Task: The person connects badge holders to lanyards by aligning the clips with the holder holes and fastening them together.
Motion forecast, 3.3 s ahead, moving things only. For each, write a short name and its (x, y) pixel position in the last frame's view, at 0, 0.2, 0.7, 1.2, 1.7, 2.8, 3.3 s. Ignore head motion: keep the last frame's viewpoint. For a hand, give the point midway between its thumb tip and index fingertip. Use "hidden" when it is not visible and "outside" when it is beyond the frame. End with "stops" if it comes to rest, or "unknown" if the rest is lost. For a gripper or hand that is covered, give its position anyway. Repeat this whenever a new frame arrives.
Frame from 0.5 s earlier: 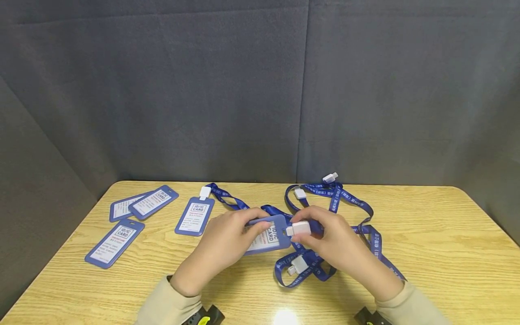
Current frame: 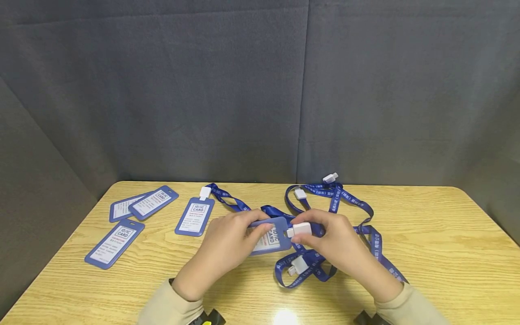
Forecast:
blue ID badge holder: (263, 237) (263, 236) (265, 237) (266, 241) (266, 243) (265, 241) (238, 212)
blue lanyard with white clip: (314, 229) (314, 230) (316, 231) (317, 234) (316, 236) (315, 235) (312, 210)
left hand: (272, 220) (273, 221) (276, 221) (278, 224) (279, 225) (275, 221) (242, 192)
right hand: (292, 226) (292, 226) (293, 227) (294, 231) (293, 233) (291, 232) (303, 221)

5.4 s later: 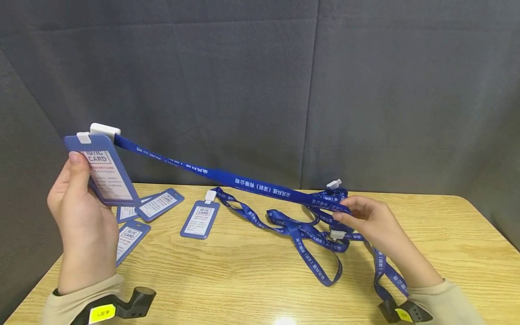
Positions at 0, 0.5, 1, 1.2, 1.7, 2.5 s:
blue ID badge holder: (103, 171) (123, 172) (129, 174) (134, 175) (149, 178) (166, 182)
blue lanyard with white clip: (256, 187) (249, 224) (249, 245) (251, 246) (253, 248) (256, 242)
blue lanyard with white clip: (333, 232) (333, 232) (333, 232) (333, 232) (308, 239) (310, 238)
left hand: (99, 148) (119, 150) (125, 152) (132, 153) (147, 156) (167, 160)
right hand: (331, 209) (312, 224) (315, 225) (307, 235) (302, 256) (307, 240)

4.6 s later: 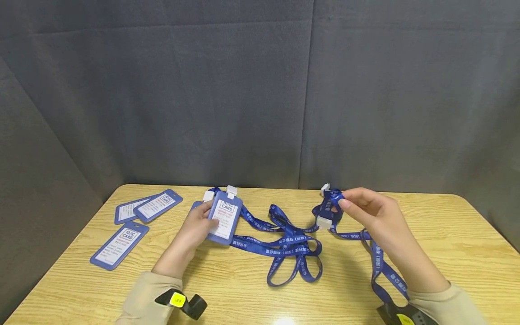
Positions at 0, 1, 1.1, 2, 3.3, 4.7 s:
blue ID badge holder: (223, 218) (226, 227) stops
blue lanyard with white clip: (329, 209) (326, 215) (323, 219) (321, 265) stops
left hand: (220, 208) (224, 207) (223, 205) (226, 202) (197, 199) (168, 202)
right hand: (336, 198) (332, 204) (329, 208) (324, 211) (320, 209) (320, 211)

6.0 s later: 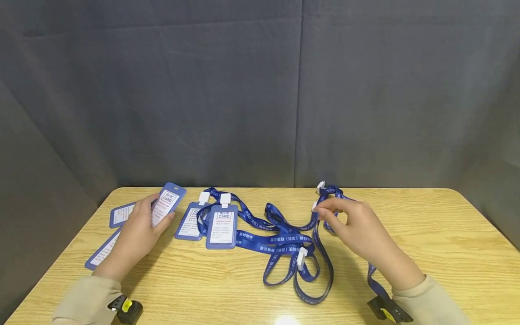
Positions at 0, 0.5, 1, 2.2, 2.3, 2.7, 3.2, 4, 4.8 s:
blue ID badge holder: (164, 207) (187, 206) (214, 198) (227, 198) (226, 198) (223, 198) (232, 203) (238, 214) (241, 219)
blue lanyard with white clip: (317, 264) (317, 264) (317, 264) (317, 264) (317, 264) (317, 264) (317, 264) (317, 264) (309, 271)
left hand: (171, 201) (193, 202) (218, 194) (235, 195) (234, 194) (228, 190) (238, 194) (244, 205) (248, 208)
right hand: (314, 209) (314, 210) (315, 209) (311, 212) (310, 213) (304, 221) (304, 222) (299, 238) (296, 251)

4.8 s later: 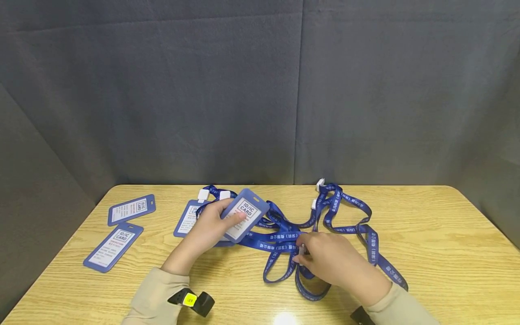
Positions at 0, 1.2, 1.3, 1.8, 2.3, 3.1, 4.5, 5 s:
blue ID badge holder: (241, 217) (243, 218) (243, 218) (243, 219) (245, 220) (253, 223) (260, 231) (262, 233)
blue lanyard with white clip: (309, 268) (320, 258) (327, 255) (335, 249) (335, 249) (335, 249) (323, 256) (322, 260)
left hand: (248, 206) (248, 208) (248, 208) (248, 209) (249, 210) (257, 213) (266, 220) (267, 222)
right hand: (296, 248) (296, 226) (298, 221) (301, 217) (301, 215) (300, 213) (292, 220) (289, 223)

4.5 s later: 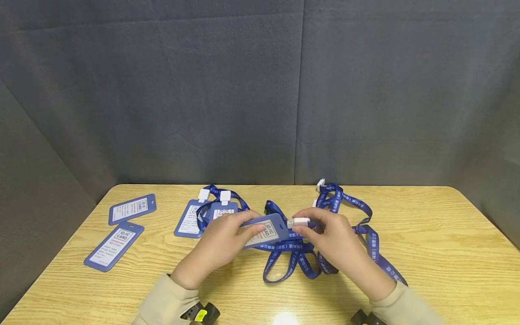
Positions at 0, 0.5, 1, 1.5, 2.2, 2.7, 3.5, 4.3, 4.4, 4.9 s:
blue ID badge holder: (261, 231) (262, 233) (265, 237) (268, 239) (268, 242) (269, 241) (257, 227) (253, 221) (254, 222) (261, 225)
blue lanyard with white clip: (323, 255) (322, 260) (322, 261) (324, 263) (322, 267) (322, 265) (298, 223) (287, 221) (288, 222) (290, 227)
left hand: (266, 220) (267, 222) (270, 227) (272, 230) (275, 232) (273, 227) (258, 212) (248, 212) (250, 213) (254, 218)
right hand: (292, 220) (289, 223) (292, 226) (293, 228) (292, 232) (291, 227) (308, 210) (305, 213) (305, 214) (302, 218)

